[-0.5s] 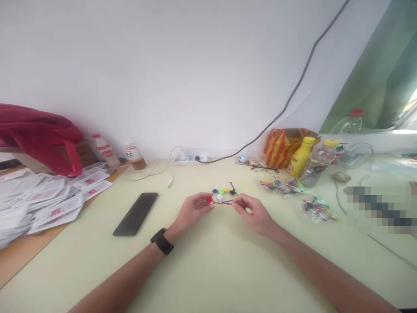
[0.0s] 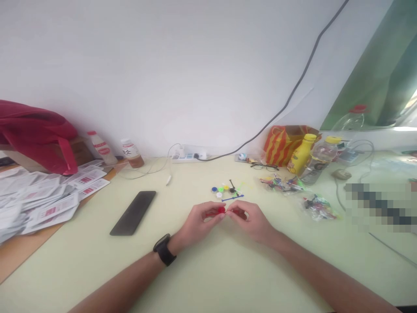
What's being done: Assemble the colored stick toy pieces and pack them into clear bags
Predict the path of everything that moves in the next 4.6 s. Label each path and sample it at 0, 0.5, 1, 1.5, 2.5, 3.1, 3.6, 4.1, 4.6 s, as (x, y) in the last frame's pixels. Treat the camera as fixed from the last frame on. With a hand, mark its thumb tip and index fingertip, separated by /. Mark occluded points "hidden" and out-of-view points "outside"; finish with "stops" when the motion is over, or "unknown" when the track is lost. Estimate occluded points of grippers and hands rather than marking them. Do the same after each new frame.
red arrow stick: (225, 211) (222, 213) (225, 214) (227, 217) (228, 218) (226, 214) (227, 216) (227, 215) (209, 192)
red round base: (221, 210) (221, 212) (223, 212) (225, 213) (226, 214) (224, 212) (226, 214) (225, 213) (208, 192)
left hand: (225, 216)/(228, 207) (221, 218)/(228, 212) (223, 221)/(229, 216) (225, 218)/(224, 214) (225, 219)/(226, 214) (223, 216)/(222, 211) (225, 220)/(225, 215) (224, 218)/(223, 213) (206, 192)/(209, 189)
right hand: (229, 213)/(228, 217) (231, 212)/(231, 217) (230, 211)/(230, 216) (238, 206)/(236, 184) (229, 212)/(228, 211) (234, 209)/(244, 223) (228, 217)/(229, 210) (236, 207)/(243, 227) (238, 201)/(237, 202)

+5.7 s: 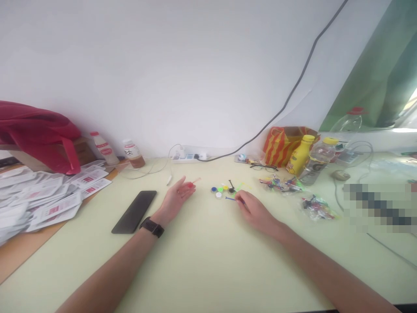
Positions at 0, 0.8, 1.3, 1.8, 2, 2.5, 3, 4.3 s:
blue arrow stick: (233, 199) (225, 197) (227, 193) (231, 192) (235, 194) (219, 214) (217, 220) (228, 221)
blue round base: (214, 189) (214, 189) (215, 189) (213, 203) (218, 211) (221, 212) (220, 215) (225, 217)
left hand: (186, 177)/(191, 183) (197, 192)/(196, 187) (216, 207)/(217, 189) (214, 207)/(218, 205) (222, 215)/(222, 208) (228, 222)/(228, 212) stops
right hand: (241, 202)/(238, 205) (234, 211)/(224, 205) (235, 207)/(229, 201) (240, 203)/(235, 199) (241, 198)/(236, 200) (231, 213)/(227, 212) (232, 216)/(230, 220) (237, 206)/(231, 199)

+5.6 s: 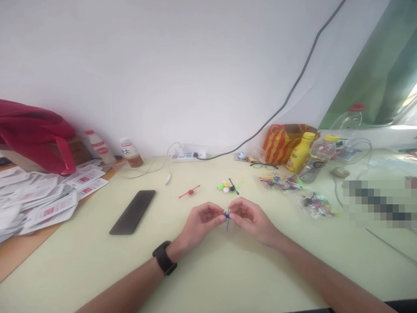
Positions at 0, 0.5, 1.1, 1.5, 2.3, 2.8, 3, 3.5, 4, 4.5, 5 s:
right hand: (231, 214)/(230, 211) (238, 215)/(254, 240) (229, 222)/(231, 215) (237, 217)/(231, 207) (231, 220)/(228, 208) (233, 220)/(253, 233) (232, 219)/(240, 222) (233, 217)/(232, 204) (234, 214)/(231, 204) (233, 215)/(240, 219) (228, 222)/(232, 220)

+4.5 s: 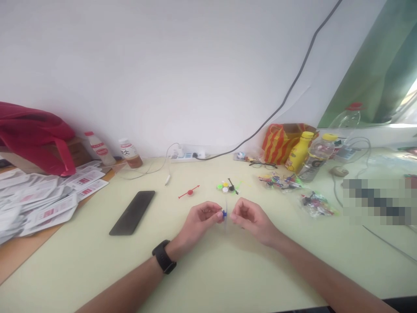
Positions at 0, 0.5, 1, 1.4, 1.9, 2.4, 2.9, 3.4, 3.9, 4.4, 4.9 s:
blue arrow stick: (226, 215) (224, 223) (210, 201) (202, 199) (195, 191) stops
blue round base: (224, 214) (226, 217) (208, 203) (203, 199) (198, 195) (193, 192) stops
white arrow stick: hidden hidden hidden hidden (235, 195) (239, 197) (238, 196) (227, 209) (219, 216) (219, 213) (220, 216)
white round base: (225, 190) (225, 190) (225, 190) (225, 190) (225, 190) (225, 190) (225, 190) (213, 210) (220, 215) stops
left hand: (224, 215)/(223, 213) (229, 221)/(229, 215) (213, 206)/(209, 201) (205, 202)/(204, 205) (207, 204)/(205, 207) (209, 210)/(209, 201) (211, 213)/(214, 203) (213, 214)/(213, 199) (226, 222)/(225, 215) stops
right hand: (232, 215)/(239, 218) (227, 222)/(232, 220) (240, 204)/(235, 196) (241, 203)/(238, 194) (246, 194)/(244, 194) (243, 198)/(239, 189) (244, 197)/(240, 191) (241, 205)/(240, 210) (233, 211)/(234, 210) stops

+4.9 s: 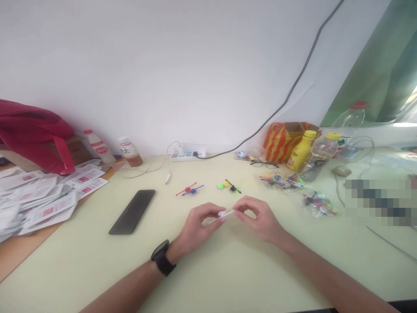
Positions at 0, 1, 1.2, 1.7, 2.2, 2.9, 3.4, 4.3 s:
white arrow stick: (221, 217) (226, 219) (226, 218) (227, 218) (228, 216) (227, 214) (229, 219) (214, 200)
white round base: (222, 214) (224, 213) (224, 213) (225, 214) (226, 217) (225, 212) (227, 216) (214, 200)
left hand: (226, 220)/(228, 214) (224, 216)/(225, 212) (224, 216)/(223, 211) (225, 217)/(223, 214) (227, 221)/(226, 217) (223, 216)/(222, 212) (225, 219)/(224, 216) (212, 202)/(213, 198)
right hand: (236, 212)/(234, 213) (241, 210)/(234, 199) (237, 215)/(233, 190) (241, 208)/(255, 228) (230, 220)/(233, 216) (236, 212)/(241, 225) (233, 214)/(232, 207) (242, 205)/(240, 203)

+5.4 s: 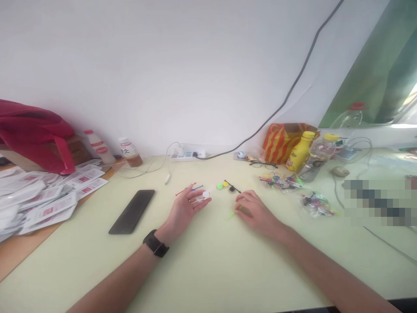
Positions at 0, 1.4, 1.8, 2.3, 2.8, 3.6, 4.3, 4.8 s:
white arrow stick: (204, 196) (195, 195) stops
white round base: (205, 195) (194, 196) stops
left hand: (194, 184)/(201, 188) (196, 195)/(194, 197) (207, 201)/(208, 196) (218, 216)/(220, 200) stops
right hand: (238, 211)/(238, 215) (233, 211)/(228, 194) (232, 209)/(227, 194) (231, 211)/(226, 194) (233, 209)/(227, 197) (231, 211)/(226, 194) stops

